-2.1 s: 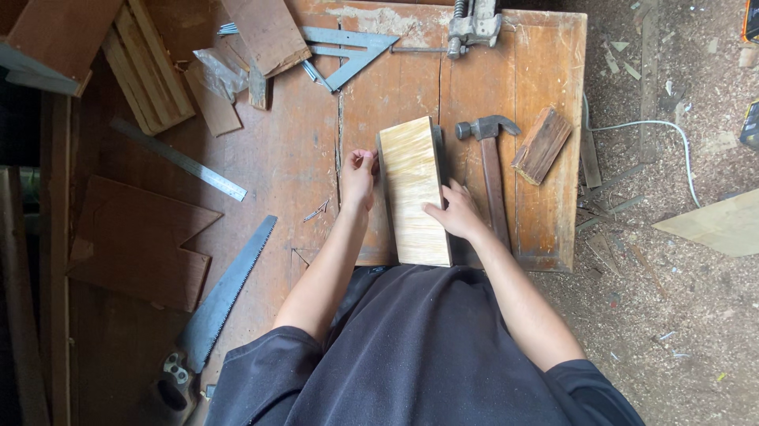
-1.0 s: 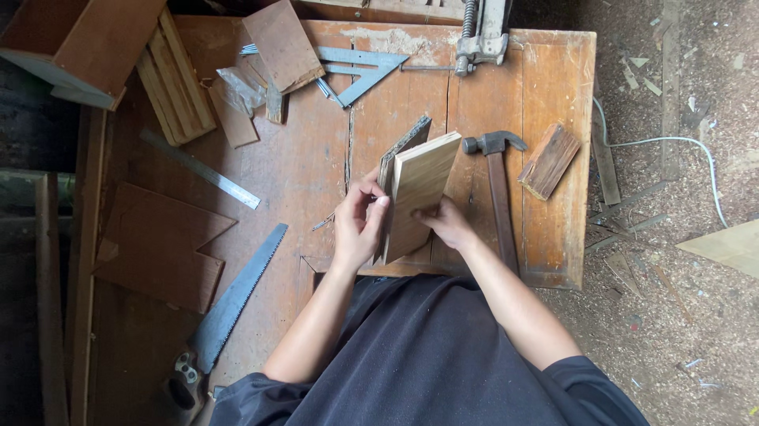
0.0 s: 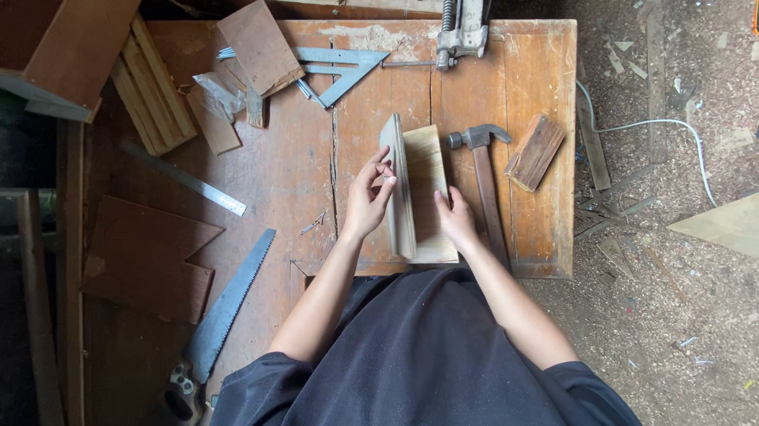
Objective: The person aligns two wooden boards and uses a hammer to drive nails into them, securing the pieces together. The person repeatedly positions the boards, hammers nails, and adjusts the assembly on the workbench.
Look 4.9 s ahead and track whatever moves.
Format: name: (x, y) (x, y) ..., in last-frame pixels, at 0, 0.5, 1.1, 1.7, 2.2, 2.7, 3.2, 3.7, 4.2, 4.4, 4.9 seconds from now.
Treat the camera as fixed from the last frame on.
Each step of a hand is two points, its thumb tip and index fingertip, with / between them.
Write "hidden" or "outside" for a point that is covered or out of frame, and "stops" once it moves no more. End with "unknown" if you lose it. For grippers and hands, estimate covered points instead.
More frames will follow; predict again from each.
gray weathered wooden board: (397, 189) (392, 205) (391, 212) stops
claw hammer with wooden handle: (485, 180) (485, 180) (485, 180) (487, 180) (481, 183) (479, 184) (479, 175) (479, 164) (470, 164) (461, 159) (455, 165)
small metal nail: (387, 175) (395, 157) (406, 143) hidden hidden hidden hidden hidden hidden hidden hidden
left hand: (395, 177)/(392, 179) (400, 161)/(395, 156) (406, 149)/(404, 144) (409, 150)/(414, 147) (419, 143)/(422, 139) (418, 140)/(422, 128) (419, 143)/(410, 133) (418, 140)/(413, 130) (419, 143)/(411, 133) stops
right hand: (436, 193)/(447, 186) (425, 204)/(428, 195) (461, 204)/(473, 193) (476, 208)/(496, 193) (472, 210)/(488, 194) (471, 214)/(487, 190) (466, 188)/(471, 188) (471, 188)/(480, 176) (467, 192)/(477, 175) (460, 185)/(471, 169) (459, 191)/(469, 175)

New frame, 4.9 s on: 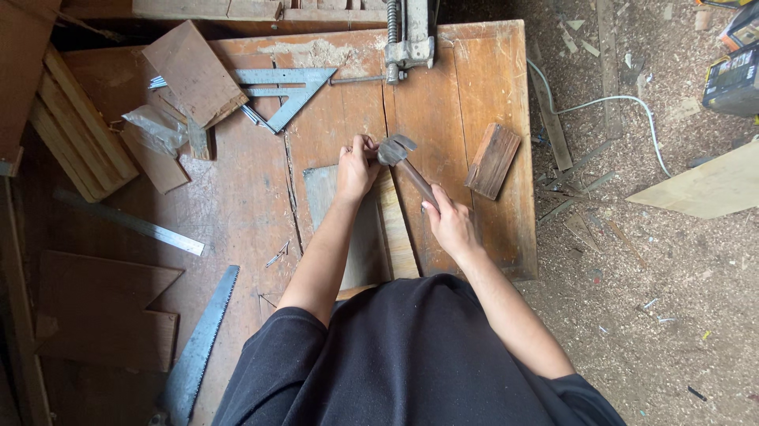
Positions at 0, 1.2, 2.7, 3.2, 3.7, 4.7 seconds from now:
light yellow wooden board: (395, 220) (395, 220) (395, 220) (395, 220) (395, 220) (413, 225)
gray weathered wooden board: (362, 235) (361, 239) (347, 248) (375, 230) (454, 195) (458, 211)
claw hammer with wooden handle: (419, 182) (424, 184) (449, 184) (457, 202) stops
left hand: (378, 158)/(370, 145) (379, 172)/(371, 158) (363, 183)/(337, 171) (390, 151)/(365, 140) (355, 189)/(343, 183) (374, 183)/(363, 177)
right hand: (427, 204)/(435, 186) (429, 206)/(436, 187) (450, 209)/(463, 188) (397, 233)/(403, 212) (471, 212)/(479, 192) (471, 227)/(480, 206)

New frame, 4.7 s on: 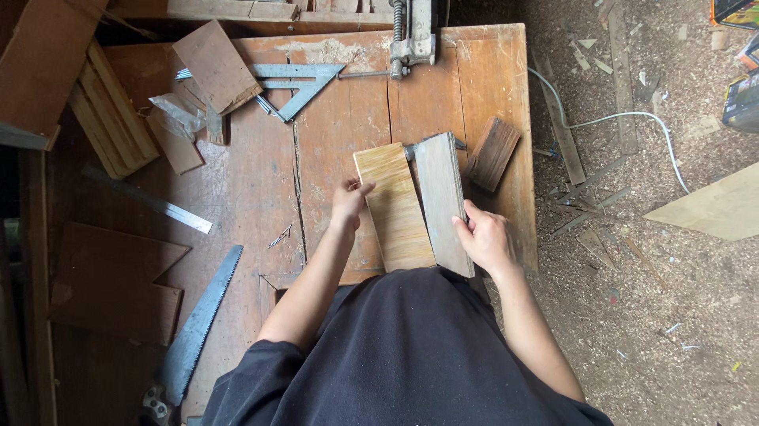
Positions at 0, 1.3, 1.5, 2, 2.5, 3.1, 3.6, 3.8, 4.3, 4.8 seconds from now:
light yellow wooden board: (395, 208) (292, 224) (294, 217) (313, 221) (322, 221) (323, 213) (333, 219) (337, 221) (358, 228) (347, 202)
gray weathered wooden board: (444, 204) (389, 198) (382, 202) (377, 206) (375, 198) (365, 195) (379, 189) (387, 195) (402, 209) (396, 194)
left hand: (372, 182)/(364, 178) (307, 182)/(310, 167) (304, 177)/(309, 166) (313, 184)/(314, 172) (318, 188)/(304, 163) (312, 185)/(311, 168) (325, 188)/(325, 172) (335, 186)/(334, 167) (358, 185)/(361, 163) (339, 183)/(323, 154)
right hand: (455, 219)/(465, 201) (400, 196)/(387, 197) (394, 200)/(384, 198) (388, 210)/(392, 194) (374, 208)/(380, 192) (371, 239)/(371, 198) (387, 243)/(372, 199) (382, 229)/(397, 185) (379, 219)/(388, 178) (384, 223)/(398, 181)

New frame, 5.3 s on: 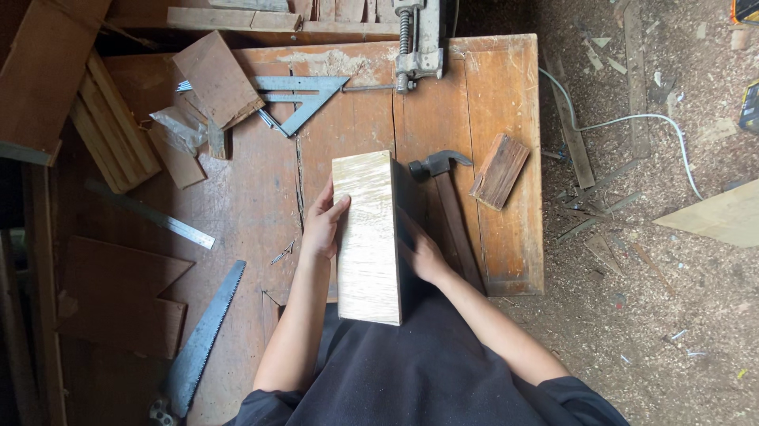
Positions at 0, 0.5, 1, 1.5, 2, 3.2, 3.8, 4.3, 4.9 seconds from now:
light yellow wooden board: (368, 237) (384, 236) (367, 233) (371, 227) (370, 224) (376, 225) stops
claw hammer with wooden handle: (449, 204) (449, 204) (449, 204) (449, 204) (449, 204) (456, 205) (500, 180) (482, 180) (460, 177)
left hand: (348, 198)/(338, 172) (367, 196)/(362, 173) (350, 191)/(337, 163) (358, 187)/(344, 159) (357, 185)/(342, 155) (362, 186)/(344, 155) (366, 185)/(347, 154) stops
right hand: (394, 243)/(401, 209) (416, 187)/(422, 159) (407, 156)/(395, 151) (406, 154)/(395, 147) (404, 153)/(393, 147) (453, 235)/(469, 210) (489, 230)/(500, 204) (485, 224)/(499, 193) (466, 216)/(479, 190)

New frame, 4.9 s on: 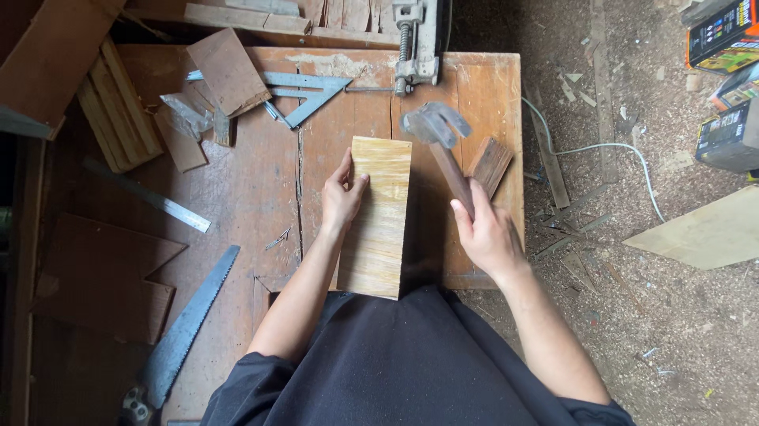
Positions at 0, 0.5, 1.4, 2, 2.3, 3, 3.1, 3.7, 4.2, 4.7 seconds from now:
claw hammer with wooden handle: (452, 169) (489, 154) (463, 165) (463, 177) (462, 177) (458, 178) (458, 178) (465, 176) (456, 163) (447, 173)
right hand: (456, 203)/(469, 180) (487, 197)/(500, 174) (467, 203)/(473, 190) (461, 211)/(470, 202) (463, 211)/(471, 206) (461, 212)/(471, 204) (461, 213)/(470, 207) (470, 213)/(475, 203) (459, 199)/(470, 192) (453, 203)/(460, 199)

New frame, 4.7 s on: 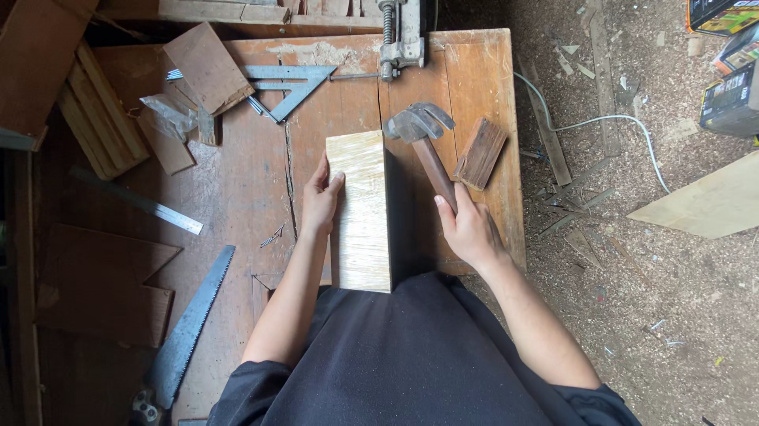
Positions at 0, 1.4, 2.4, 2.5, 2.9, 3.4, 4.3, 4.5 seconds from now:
light yellow wooden board: (359, 211) (378, 217) stops
gray weathered wooden board: (395, 211) (412, 217) stops
claw hammer with wooden handle: (433, 167) (436, 185) (429, 186) (427, 185) (425, 184) (426, 185) (471, 159) (477, 160)
left hand: (343, 175)/(328, 150) (361, 181)/(347, 153) (361, 179)/(347, 152) stops
right hand: (440, 198)/(447, 193) (412, 197)/(426, 183) (407, 195)/(417, 179) (407, 194)/(416, 177) (404, 194)/(414, 175) (404, 196)/(416, 179) (469, 184)/(471, 182) (479, 192)/(484, 186)

